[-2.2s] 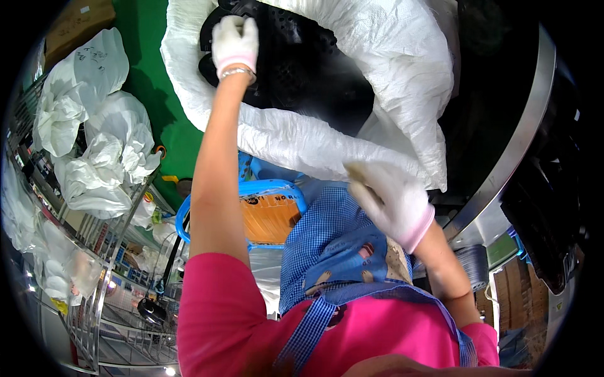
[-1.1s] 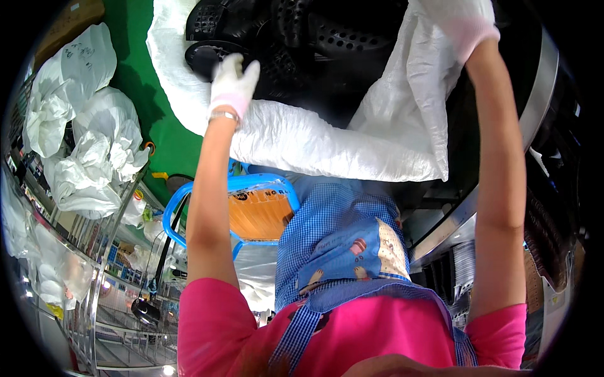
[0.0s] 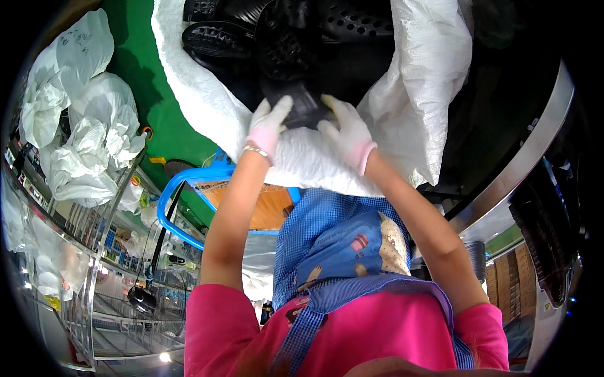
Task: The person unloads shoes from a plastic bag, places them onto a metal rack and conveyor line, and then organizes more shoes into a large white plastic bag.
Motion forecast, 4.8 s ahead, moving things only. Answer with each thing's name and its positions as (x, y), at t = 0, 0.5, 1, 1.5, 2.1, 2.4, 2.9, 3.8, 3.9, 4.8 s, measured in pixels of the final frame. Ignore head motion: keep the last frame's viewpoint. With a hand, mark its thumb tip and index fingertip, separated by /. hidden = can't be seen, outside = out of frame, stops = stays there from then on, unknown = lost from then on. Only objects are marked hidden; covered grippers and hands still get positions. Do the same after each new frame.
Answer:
large white woven sack: (316, 94) (316, 94) (320, 102) (320, 107) (338, 101) (336, 95) (338, 87) (328, 31) stops
stack of black perforated shoe uppers: hidden hidden hidden hidden hidden hidden (372, 96) (355, 128) (351, 130) (414, 310)
stack of black perforated shoe uppers: (297, 104) (270, 86) (280, 77) (280, 77) (280, 77) (280, 77) (280, 77) (280, 77) (280, 77) hidden
left hand: (285, 97)/(287, 94) (262, 93)/(263, 88) (293, 148)/(295, 131) (320, 129)/(313, 128) (390, 117)/(380, 102) (402, 100)/(405, 95) (400, 107)/(402, 102) (337, 115)/(351, 121) (331, 116)/(349, 121) (433, 191)/(492, 181)
right hand: (327, 123)/(326, 99) (316, 110)/(311, 85) (352, 139)/(355, 131) (345, 110)/(349, 101) (427, 93)/(438, 78) (419, 97)/(430, 84) (420, 99)/(431, 86) (400, 111)/(394, 101) (398, 127)/(390, 108) (467, 336)/(472, 301)

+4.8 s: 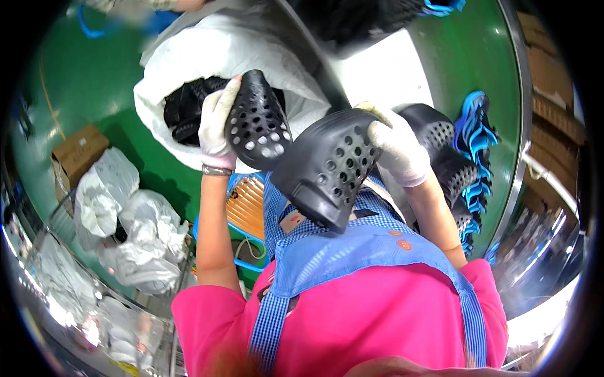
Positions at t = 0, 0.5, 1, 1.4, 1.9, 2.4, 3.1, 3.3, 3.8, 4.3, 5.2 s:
stack of black perforated shoe uppers: (328, 168) (443, 155) (431, 150) stops
single black perforated shoe upper: (257, 121) (343, 113) (351, 128) (253, 132) (192, 116) stops
stack of black perforated shoe uppers: hidden hidden hidden hidden hidden hidden hidden hidden (277, 111) (265, 122) (262, 151)
left hand: (239, 106)/(239, 80) (319, 109)/(327, 96) (329, 145)/(330, 148) (246, 141)/(254, 137) (199, 125)/(196, 128) (225, 130)/(226, 128) (261, 112)/(247, 117) (263, 115)/(253, 117) (269, 110)/(265, 112) (278, 123)/(270, 125) (242, 135)/(249, 137)
right hand: (368, 130)/(347, 115) (476, 138)/(466, 128) (409, 136)/(403, 107) (284, 135)/(267, 125) (284, 106)/(282, 100) (289, 93)/(296, 88) (262, 99)/(249, 93) (261, 99)/(253, 98) (262, 98)/(252, 99) (281, 118)/(252, 112) (236, 135)/(250, 125)

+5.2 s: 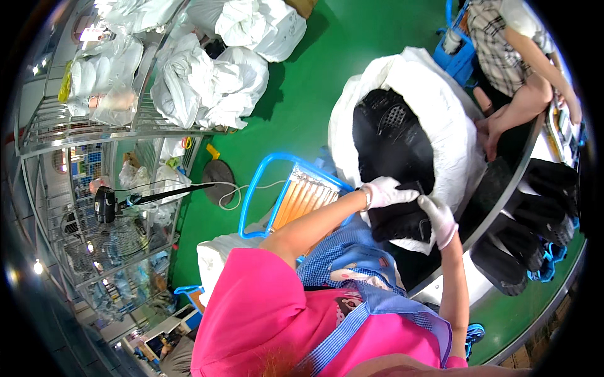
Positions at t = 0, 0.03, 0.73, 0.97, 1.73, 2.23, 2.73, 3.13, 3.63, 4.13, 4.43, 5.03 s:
large white woven sack: (404, 141) (404, 141) (404, 141) (404, 141) (404, 141) (404, 141) (404, 141) (399, 165) (408, 158) (397, 166) stops
stack of black perforated shoe uppers: (400, 217) (398, 221) (403, 271) (411, 273) (428, 310) (415, 278) (408, 195) (405, 193) (398, 129) (419, 207) (406, 209) (406, 209)
left hand: (414, 198)/(400, 195) (414, 200)/(400, 199) (443, 255)/(422, 240) (449, 255)/(430, 240) (431, 299)/(462, 249) (399, 264)/(425, 236) (400, 193)/(400, 173) (402, 187)/(402, 172) (388, 118)/(386, 108) (414, 201)/(411, 189) (384, 137)/(375, 122) (367, 153)/(378, 140)
right hand: (421, 198)/(418, 200) (422, 202)/(418, 204) (415, 303)/(440, 267) (422, 292)/(448, 257) (436, 311)/(430, 293) (429, 293)/(423, 278) (420, 211)/(425, 206) (431, 166)/(437, 161) (464, 144)/(464, 139) (437, 154)/(436, 153) (402, 137)/(403, 131) (401, 154)/(401, 153)

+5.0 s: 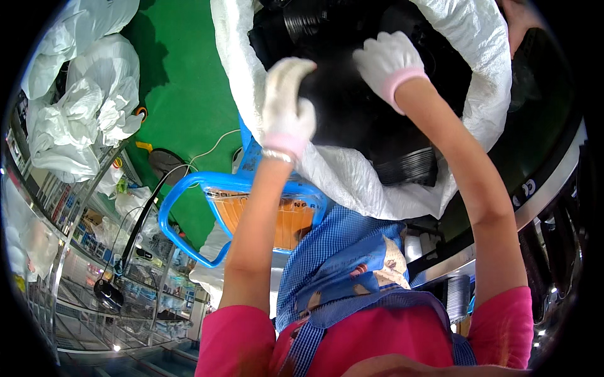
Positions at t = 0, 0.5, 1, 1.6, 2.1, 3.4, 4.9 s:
stack of black perforated shoe uppers: hidden hidden hidden (301, 17) (313, 14) (320, 0) (321, 21)
stack of black perforated shoe uppers: (344, 94) (355, 97) (351, 98) (350, 98) (342, 95) (326, 89) (326, 89)
left hand: (299, 98)/(310, 65) (325, 78)/(327, 74) (314, 16)/(278, 4) (319, 19)/(287, 17) (333, 30)/(316, 14) (338, 14)/(330, 8) (342, 38)/(323, 20)
right hand: (367, 63)/(366, 61) (339, 61)/(330, 53) (341, 71)/(333, 61) (340, 68)/(332, 58) (340, 67)/(334, 54) (340, 25)/(341, 8) (309, 6)/outside

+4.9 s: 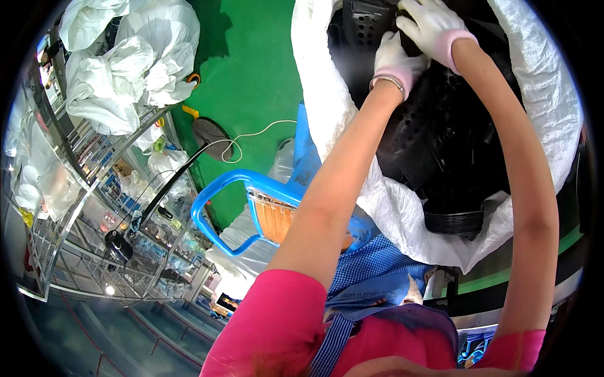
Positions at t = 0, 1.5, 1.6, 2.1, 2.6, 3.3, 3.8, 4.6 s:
stack of black perforated shoe uppers: (411, 38) (470, 326) (468, 314) (422, 109) (429, 149) stops
stack of black perforated shoe uppers: hidden hidden hidden hidden (362, 31) (339, 30) (335, 37) (346, 35)
left hand: (427, 61)/(410, 34) (488, 322)/(512, 264) (484, 312)/(505, 259) (400, 68)/(386, 46) (403, 56)/(404, 47) (365, 10)/(339, 13) (340, 15)/(320, 7) (351, 48)/(330, 19)
right hand: (403, 18)/(410, 10) (516, 345)/(539, 276) (515, 331)/(533, 266) (482, 92)/(494, 53) (416, 56)/(412, 48) (428, 73)/(422, 67) (426, 76)/(418, 72) (430, 77)/(421, 69)

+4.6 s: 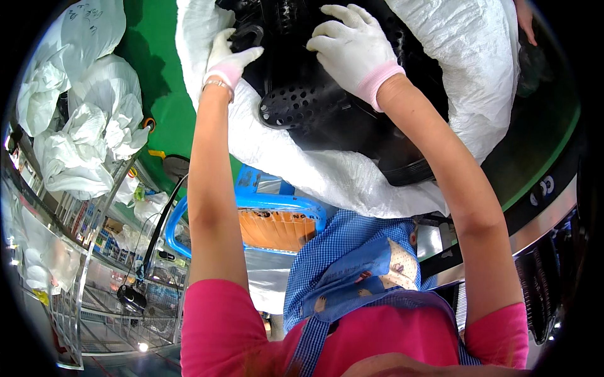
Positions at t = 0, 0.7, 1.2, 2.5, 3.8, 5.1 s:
large white woven sack: (344, 104) (344, 104) (344, 104) (343, 72) outside outside
stack of black perforated shoe uppers: (247, 42) (240, 45) (221, 83) (340, 36) hidden hidden
left hand: (256, 51)/(233, 33) (230, 49)/(223, 40) (176, 83)/(180, 60) (304, 89)/(302, 66) (440, 355)/(478, 361) outside/(511, 368)
right hand: (325, 46)/(315, 43) (325, 47)/(320, 42) (320, 58)/(306, 43) outside unknown

